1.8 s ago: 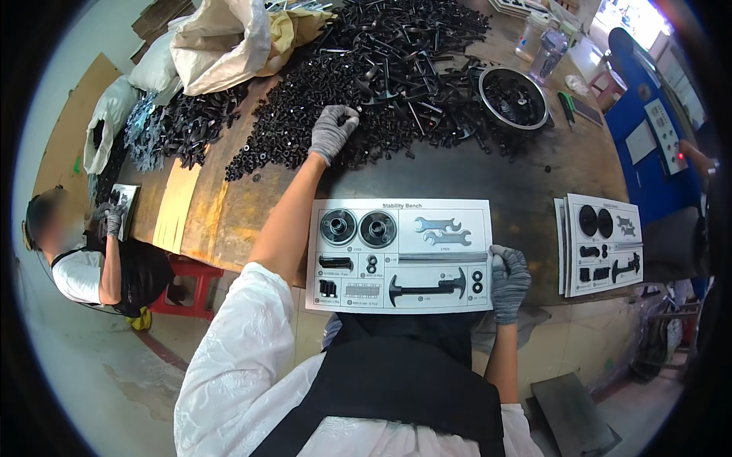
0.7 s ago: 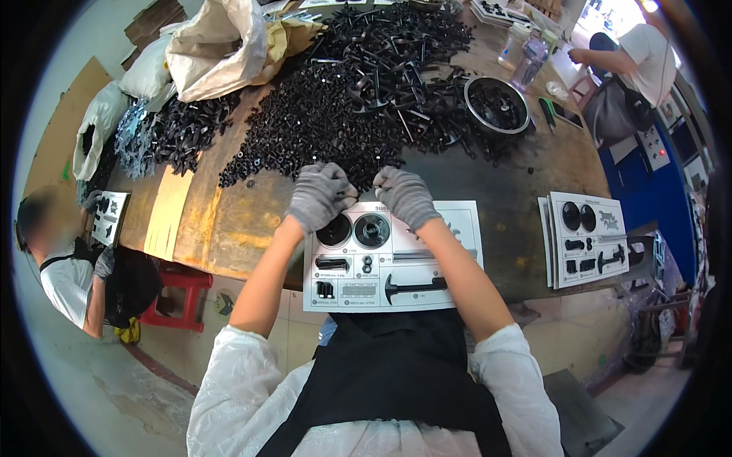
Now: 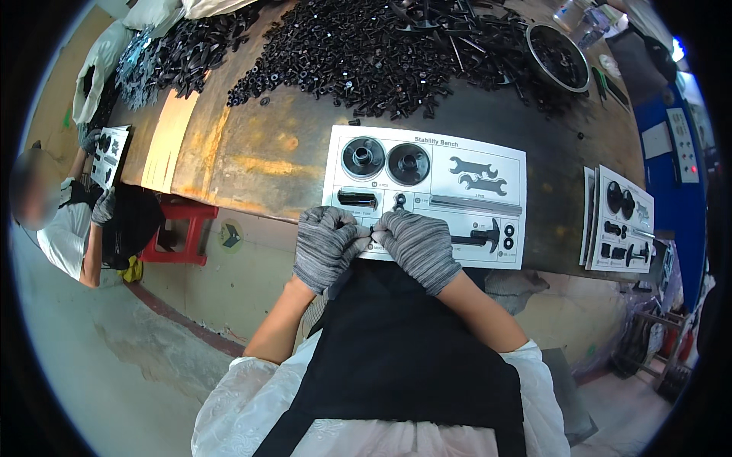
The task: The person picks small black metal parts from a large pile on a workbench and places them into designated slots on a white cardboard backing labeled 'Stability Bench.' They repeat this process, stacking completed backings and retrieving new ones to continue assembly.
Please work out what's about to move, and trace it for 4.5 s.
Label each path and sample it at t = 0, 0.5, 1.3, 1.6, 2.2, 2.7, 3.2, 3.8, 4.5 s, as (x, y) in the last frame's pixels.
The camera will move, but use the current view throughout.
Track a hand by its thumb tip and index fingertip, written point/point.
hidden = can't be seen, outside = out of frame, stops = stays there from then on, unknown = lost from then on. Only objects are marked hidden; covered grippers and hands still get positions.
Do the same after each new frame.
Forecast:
left hand: (364, 244)/(363, 234) (367, 245)/(365, 234) (367, 118)/(347, 114) (382, 168)/(373, 165) (377, 248)/(369, 217) (372, 246)/(364, 218) (349, 133)/(351, 124) (372, 181)/(369, 171) (393, 248)/(394, 231)
right hand: (377, 233)/(386, 229) (380, 234)/(383, 227) (405, 113)/(402, 109) (400, 116)/(396, 112) (391, 225)/(384, 207) (390, 227)/(388, 216) (410, 130)/(411, 118) (404, 104)/(406, 91) (408, 102)/(406, 89)

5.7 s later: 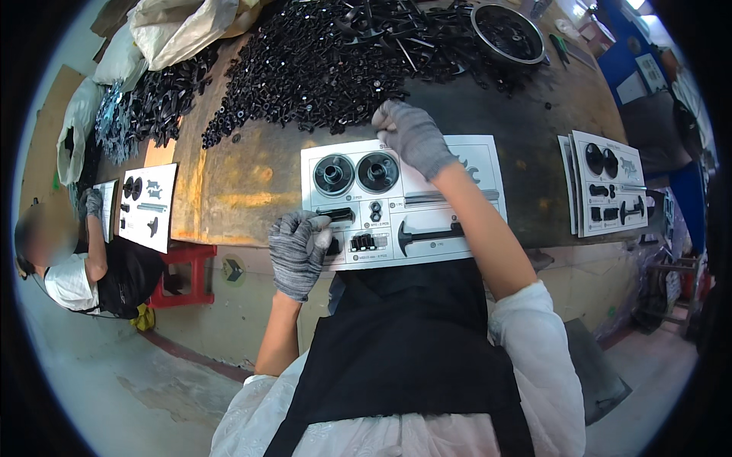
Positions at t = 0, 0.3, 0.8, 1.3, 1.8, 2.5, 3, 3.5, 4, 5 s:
white Stability Bench parts card: (404, 202) (404, 202) (404, 202) (404, 202) (404, 202) (404, 202) (437, 197) (469, 191) (494, 198) (550, 207)
left hand: (330, 235)/(324, 220) (368, 253)/(355, 228) (359, 237)/(348, 216) (327, 160)/(324, 147) (379, 257)/(371, 233) (312, 232)/(302, 226) (359, 260)/(356, 249) (449, 293)/(451, 286) (463, 127)/(457, 95) (469, 84)/(470, 81)
right hand: (383, 131)/(377, 124) (379, 228)/(370, 227) (380, 209)/(372, 196) (399, 149)/(402, 145) (388, 242)/(392, 229) (396, 279)/(410, 274) (426, 274)/(427, 292) (468, 279)/(461, 275) (554, 257)/(543, 258) (590, 312)/(585, 279)

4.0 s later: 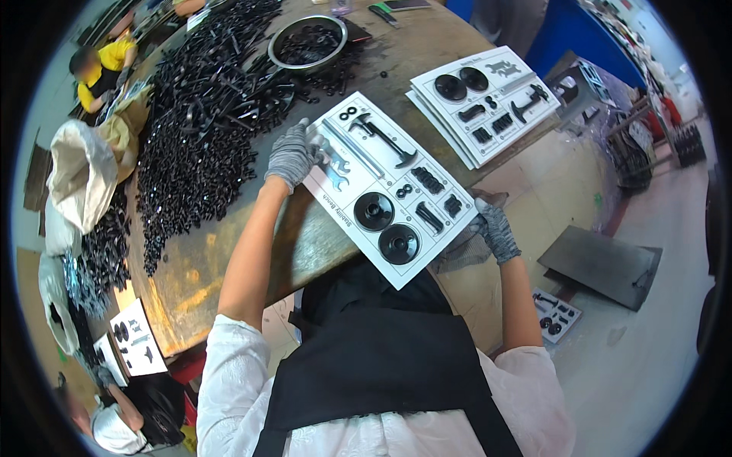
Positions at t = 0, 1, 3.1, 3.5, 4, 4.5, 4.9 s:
white Stability Bench parts card: (383, 189) (399, 172) (491, 96) stops
white Stability Bench parts card: (136, 339) (136, 339) (142, 337) (161, 336) (200, 326) (240, 291) (283, 250)
left hand: (321, 147)/(304, 123) (268, 126)/(277, 118) (149, 358)/(149, 354) (181, 362)/(170, 362) (238, 352)/(222, 355) (293, 333)/(286, 320) (332, 298)/(344, 288)
right hand: (478, 201)/(470, 207) (519, 235)/(506, 204) (408, 92)/(402, 93) (225, 263)/(214, 264) (264, 341)/(270, 343) (321, 293)/(326, 297) (389, 236)/(396, 251)

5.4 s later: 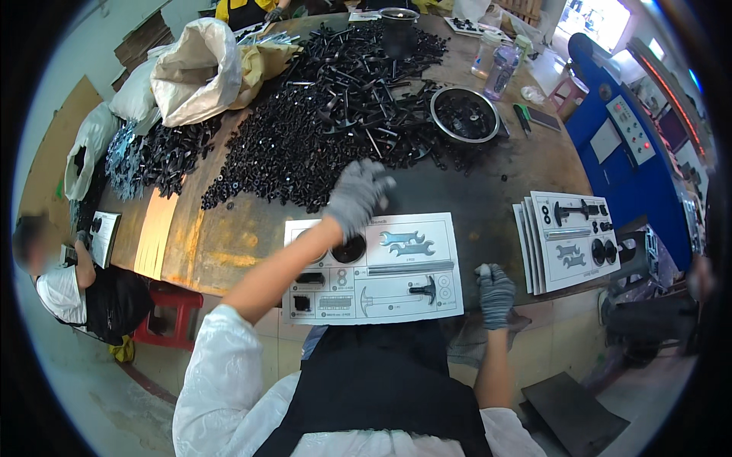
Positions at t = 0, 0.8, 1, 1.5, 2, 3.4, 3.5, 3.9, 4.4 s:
long black T-handle bolt: hidden (323, 184) (369, 302) (387, 306) (391, 299) (384, 298) stops
left hand: (374, 202)/(387, 185) (296, 192)/(295, 189) (340, 293)/(341, 291) (374, 310)/(373, 296) (377, 307)/(379, 296) (244, 284)/(246, 278) stops
right hand: (483, 266)/(480, 272) (482, 268)/(478, 270) (479, 267)/(475, 268) (420, 294)/(423, 283) (419, 294)/(422, 286) (448, 291)/(451, 283) (450, 292)/(456, 283) (445, 292)/(444, 277) (442, 295)/(444, 280)

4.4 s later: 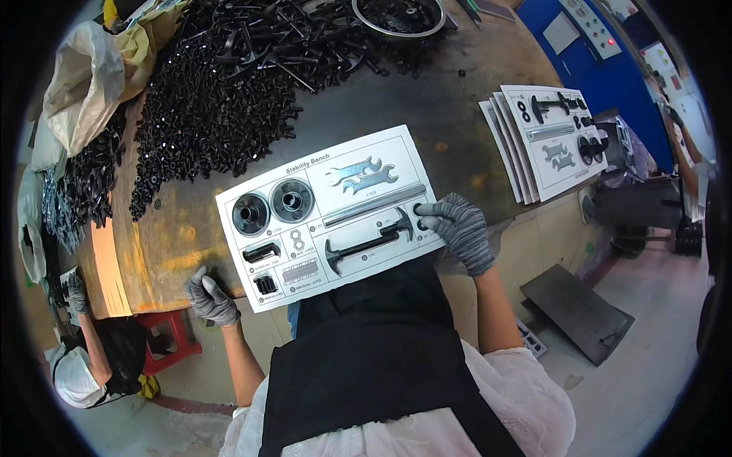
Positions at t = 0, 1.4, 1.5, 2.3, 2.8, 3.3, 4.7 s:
left hand: (204, 276)/(204, 268) (174, 199)/(166, 196) (179, 205)/(171, 202) (182, 223)/(176, 218) (198, 219)/(191, 214) (311, 249)/(297, 212) (293, 287)/(284, 280)
right hand: (425, 225)/(423, 208) (438, 183)/(439, 176) (438, 184)/(439, 177) (439, 186)/(440, 179) (438, 186)/(437, 179) (435, 186)/(435, 177) (285, 206)/(290, 202)

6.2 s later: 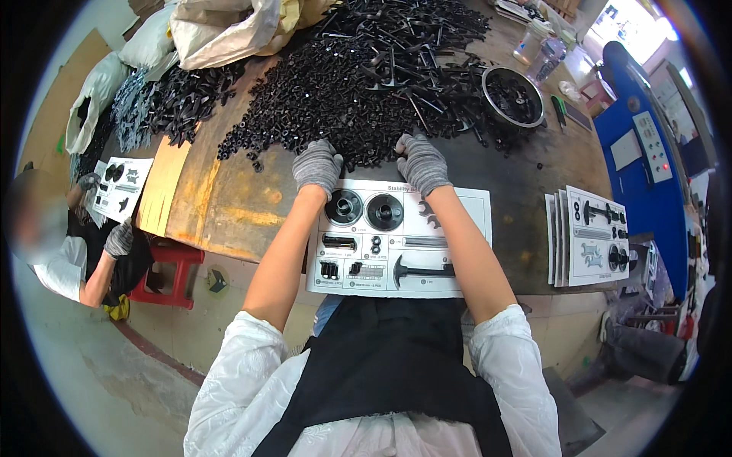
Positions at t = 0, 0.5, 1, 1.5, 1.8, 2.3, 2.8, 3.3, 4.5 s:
left hand: (338, 157)/(328, 151) (345, 240)/(339, 232) (346, 267)/(343, 258) (353, 283)/(344, 269) (357, 281)/(347, 262) (357, 277)/(348, 254) (354, 166)/(349, 157) (366, 290)/(369, 277) (346, 167)/(335, 157)
right hand: (398, 160)/(403, 150) (389, 169)/(399, 160) (381, 274)/(371, 259) (376, 272)/(373, 263) (371, 271)/(363, 260) (374, 268)/(363, 250) (385, 167)/(392, 160) (383, 266)/(384, 254) (373, 169)/(376, 159)

